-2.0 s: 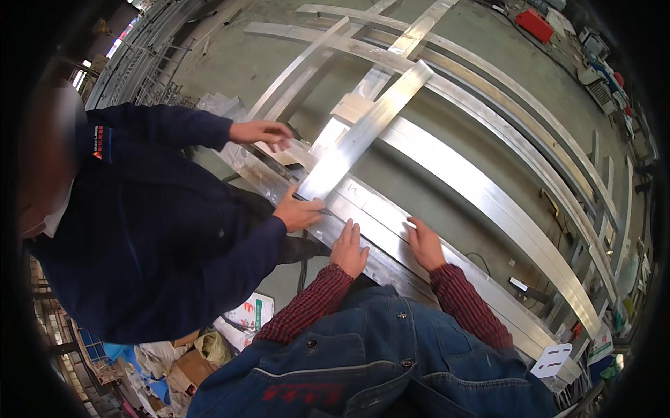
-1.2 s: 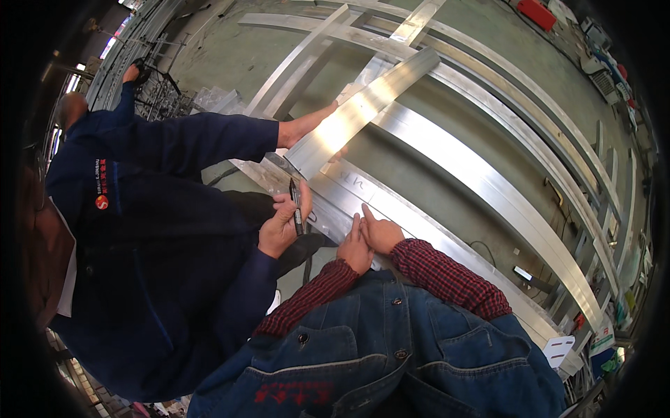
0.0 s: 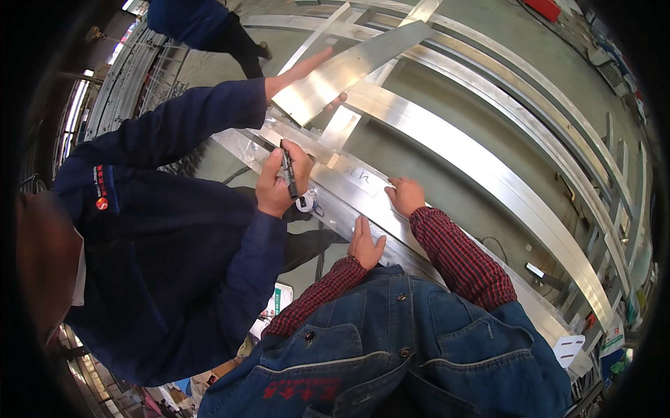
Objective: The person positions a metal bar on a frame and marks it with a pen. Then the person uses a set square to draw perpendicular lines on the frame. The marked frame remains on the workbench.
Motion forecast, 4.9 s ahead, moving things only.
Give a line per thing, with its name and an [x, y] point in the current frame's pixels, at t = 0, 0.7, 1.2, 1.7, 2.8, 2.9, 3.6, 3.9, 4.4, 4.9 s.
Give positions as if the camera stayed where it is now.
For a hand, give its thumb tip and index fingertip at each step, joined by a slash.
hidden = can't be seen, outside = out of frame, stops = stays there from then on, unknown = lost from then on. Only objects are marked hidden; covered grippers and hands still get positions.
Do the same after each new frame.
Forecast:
long aluminium bar with handwritten marks: [398, 223] [389, 219] [429, 239] [427, 243] [434, 234] stops
left hand: [384, 239]/[362, 215] [388, 240]/[361, 214] [423, 224]/[420, 206] [432, 213]/[429, 206] [429, 216]/[425, 217] stops
right hand: [386, 189]/[390, 183] [380, 186]/[383, 181] [441, 210]/[446, 222] [433, 238]/[443, 246] stops

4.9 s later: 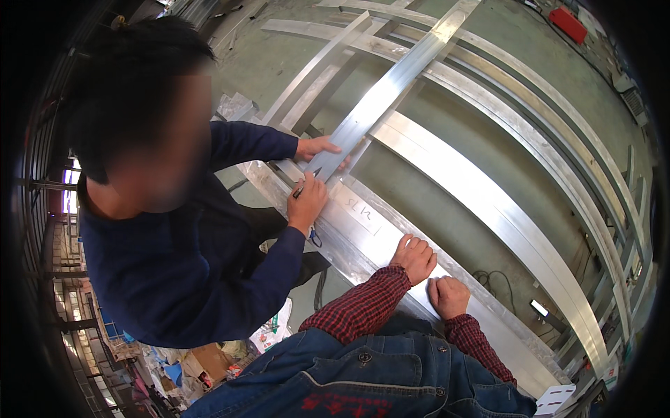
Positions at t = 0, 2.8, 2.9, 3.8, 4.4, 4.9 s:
long aluminium bar with handwritten marks: [438, 273] [437, 272] [437, 272] [437, 273] [437, 271] [427, 292]

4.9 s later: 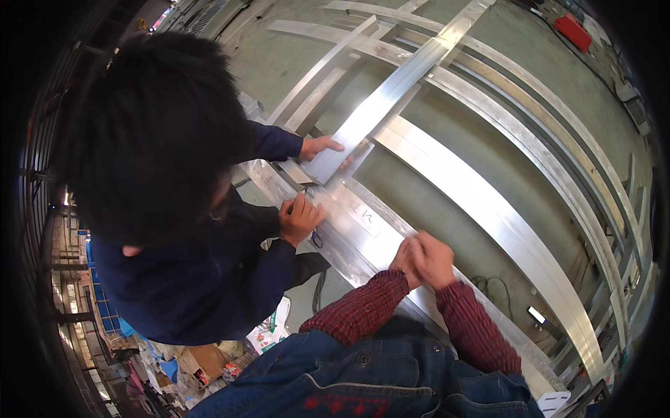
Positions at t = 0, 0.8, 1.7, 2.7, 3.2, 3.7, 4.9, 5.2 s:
long aluminium bar with handwritten marks: [425, 296] [440, 288] [421, 271] [430, 268] stops
left hand: [434, 263]/[433, 254] [433, 257]/[427, 257] [384, 257]/[368, 234] [395, 262]/[378, 231] stops
right hand: [412, 243]/[412, 240] [375, 146]/[373, 142] [401, 238]/[411, 246] [440, 288]/[449, 284] stops

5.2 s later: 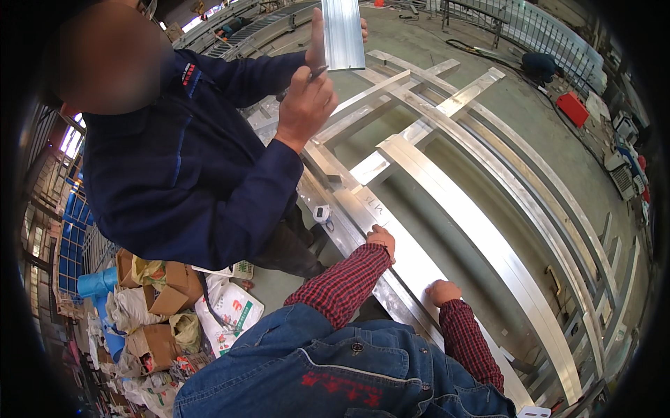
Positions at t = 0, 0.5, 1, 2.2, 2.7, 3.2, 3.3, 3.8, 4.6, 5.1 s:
left hand: [390, 262]/[379, 233] [389, 262]/[379, 235] [390, 261]/[379, 238] [389, 260]/[380, 240] [389, 260]/[378, 238] [388, 261]/[379, 239] [388, 261]/[379, 238] [388, 260]/[379, 237] [389, 262]/[378, 234] [390, 270]/[386, 247]

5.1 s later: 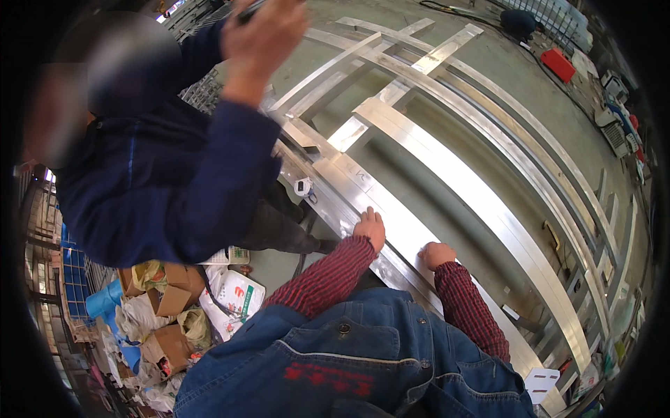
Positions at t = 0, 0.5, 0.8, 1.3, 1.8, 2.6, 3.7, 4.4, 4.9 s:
long aluminium bar with handwritten marks: [411, 236] [413, 241] [409, 238] [397, 227] [403, 234] [403, 240] [410, 246] stops
short aluminium bar: [311, 31] [311, 31] [311, 31] [311, 31] [311, 31] [311, 31] [428, 148] [435, 160] [435, 160]
left hand: [381, 237]/[373, 213] [370, 249]/[364, 223] [366, 240]/[354, 223] [346, 197]/[328, 179] [337, 179]/[318, 166] [351, 191]/[356, 183] [334, 199]/[324, 185] [334, 184]/[320, 171] [339, 189]/[324, 173]
right hand: [420, 255]/[427, 254] [419, 256]/[427, 256] [416, 239]/[422, 238] [405, 231]/[414, 214] [416, 236]/[423, 228] [418, 224]/[423, 219] [430, 191]/[423, 193] [420, 214]/[418, 221] [419, 214]/[418, 220]

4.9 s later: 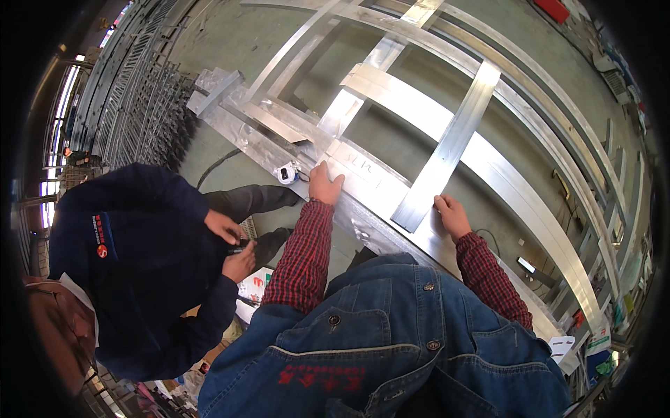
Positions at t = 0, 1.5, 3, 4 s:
long aluminium bar with handwritten marks: [429, 232] [426, 231] [400, 212] [434, 232]
left hand: [342, 177]/[322, 161] [385, 216]/[369, 205] [340, 173]/[331, 156] [382, 195]/[381, 191]
right hand: [436, 197]/[434, 200] [389, 173]/[389, 170] [390, 187]/[393, 181] [505, 147]/[507, 148]

